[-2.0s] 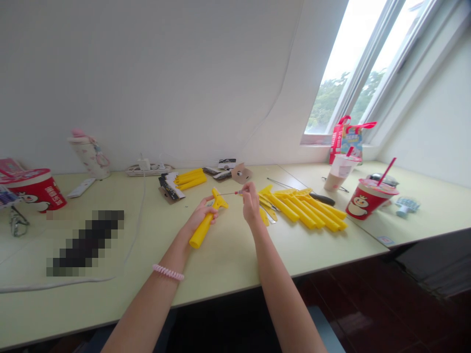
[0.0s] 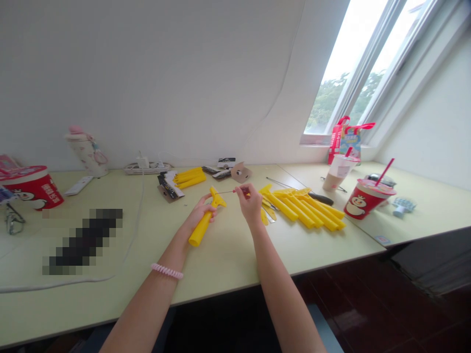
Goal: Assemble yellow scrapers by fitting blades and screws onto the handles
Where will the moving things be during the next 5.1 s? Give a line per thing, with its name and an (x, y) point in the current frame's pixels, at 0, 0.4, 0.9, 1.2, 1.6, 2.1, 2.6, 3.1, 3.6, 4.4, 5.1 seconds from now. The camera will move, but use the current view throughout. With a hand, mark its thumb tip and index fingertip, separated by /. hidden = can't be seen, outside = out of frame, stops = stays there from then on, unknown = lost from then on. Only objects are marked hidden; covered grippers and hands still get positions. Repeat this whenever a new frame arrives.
yellow scraper with blade: (204, 222) (204, 222) (205, 222) (205, 219) (206, 219) (209, 217) (209, 210) (199, 190) (209, 194) (216, 195) (219, 199)
small screwdriver: (235, 191) (235, 193) (237, 189) (232, 198) (226, 197) (230, 201) stops
cardboard blade sleeve: (241, 172) (241, 172) (241, 172) (241, 172) (241, 172) (240, 169) (239, 166) (230, 196) (234, 196) (240, 195) (224, 203)
left hand: (216, 210)/(215, 195) (216, 210)/(214, 195) (216, 208)/(213, 194) (215, 206)/(211, 192) (216, 206)/(211, 192) (214, 198)/(211, 192) (206, 194)/(205, 186) (193, 188)/(192, 181) (208, 192)/(206, 190) (212, 195)/(217, 189) (220, 200)/(217, 188)
right hand: (238, 187)/(238, 191) (238, 189)/(238, 193) (241, 188)/(239, 190) (236, 200)/(232, 200) (232, 193)/(232, 191) unknown

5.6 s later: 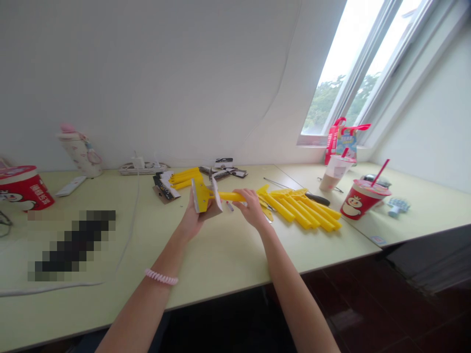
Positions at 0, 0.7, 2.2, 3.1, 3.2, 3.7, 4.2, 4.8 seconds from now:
yellow scraper with blade: (220, 196) (224, 201) (212, 189) (184, 187) (182, 186) (190, 180) stops
cardboard blade sleeve: (212, 197) (210, 203) (191, 199) (168, 194) (167, 193) (175, 185) (172, 189) (171, 190)
yellow scraper handle: (276, 204) (276, 204) (276, 204) (276, 204) (276, 204) (276, 204) (273, 203) (250, 198)
left hand: (210, 199)/(206, 184) (209, 198)/(198, 186) (191, 195)/(183, 186) (174, 195)/(168, 190) (173, 194)/(167, 189) (179, 187)/(174, 181) (177, 189)/(173, 185) (206, 187)/(204, 183)
right hand: (234, 201)/(231, 194) (241, 203)/(235, 196) (237, 202)/(226, 192) (234, 204)/(227, 203) (234, 204)/(227, 202) (245, 204)/(239, 201) (278, 207)/(275, 200) (258, 199)/(249, 201)

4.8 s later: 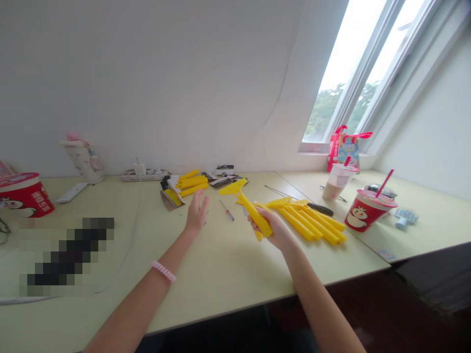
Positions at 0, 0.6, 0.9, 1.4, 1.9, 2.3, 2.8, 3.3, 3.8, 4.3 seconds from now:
yellow scraper handle: (251, 209) (215, 240) (216, 243) stops
left hand: (206, 196)/(205, 192) (210, 207)/(213, 209) (215, 210)/(218, 212) (216, 210)/(219, 213) (219, 210)/(221, 213) stops
right hand: (260, 209)/(250, 211) (246, 210)/(246, 212) (245, 208)/(246, 208) (251, 204)/(248, 207) (242, 204)/(243, 200) (241, 203)/(244, 202) (244, 200)/(247, 199) (247, 196)/(248, 199) (246, 197)/(248, 199) (247, 200)/(254, 200)

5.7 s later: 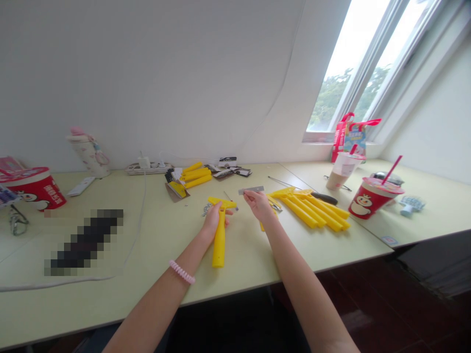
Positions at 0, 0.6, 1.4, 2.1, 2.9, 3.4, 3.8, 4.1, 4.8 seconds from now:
metal blade: (251, 190) (251, 189) (241, 193) (227, 199) stops
left hand: (222, 202)/(226, 204) (222, 202)/(227, 204) (225, 203)/(230, 205) (228, 203)/(231, 204) (229, 202)/(231, 205) (228, 201)/(229, 206) (218, 199)/(216, 204) (213, 197)/(211, 203) (210, 197)/(213, 202)
right hand: (245, 191)/(250, 191) (245, 192)/(249, 190) (246, 190)/(248, 187) (235, 200)/(235, 198) (233, 202)/(232, 202) (233, 203)/(231, 205) (231, 204)/(230, 206) (233, 203)/(233, 208) (235, 202)/(237, 206)

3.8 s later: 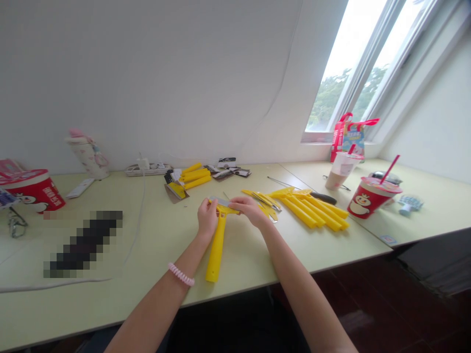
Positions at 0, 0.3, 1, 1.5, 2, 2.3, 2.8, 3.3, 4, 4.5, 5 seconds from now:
metal blade: (223, 203) (219, 201) (222, 200) (223, 197) (219, 199) (219, 198) (219, 198) (220, 199) (211, 197) (209, 198) hidden
yellow plastic clamp plate: hidden hidden hidden hidden hidden hidden (261, 212) (259, 201) (227, 201) stops
left hand: (217, 199)/(216, 205) (212, 197)/(210, 203) (209, 198)/(212, 202) (220, 197)/(224, 201) stops
right hand: (230, 204)/(229, 207) (232, 204)/(232, 209) (234, 202)/(236, 207) (236, 201)/(238, 205) (234, 204)/(237, 207) (237, 197)/(236, 203) (258, 212)/(261, 209) (259, 203)/(259, 200) (233, 202)/(231, 200) (229, 205)/(228, 204) (229, 204)/(228, 203)

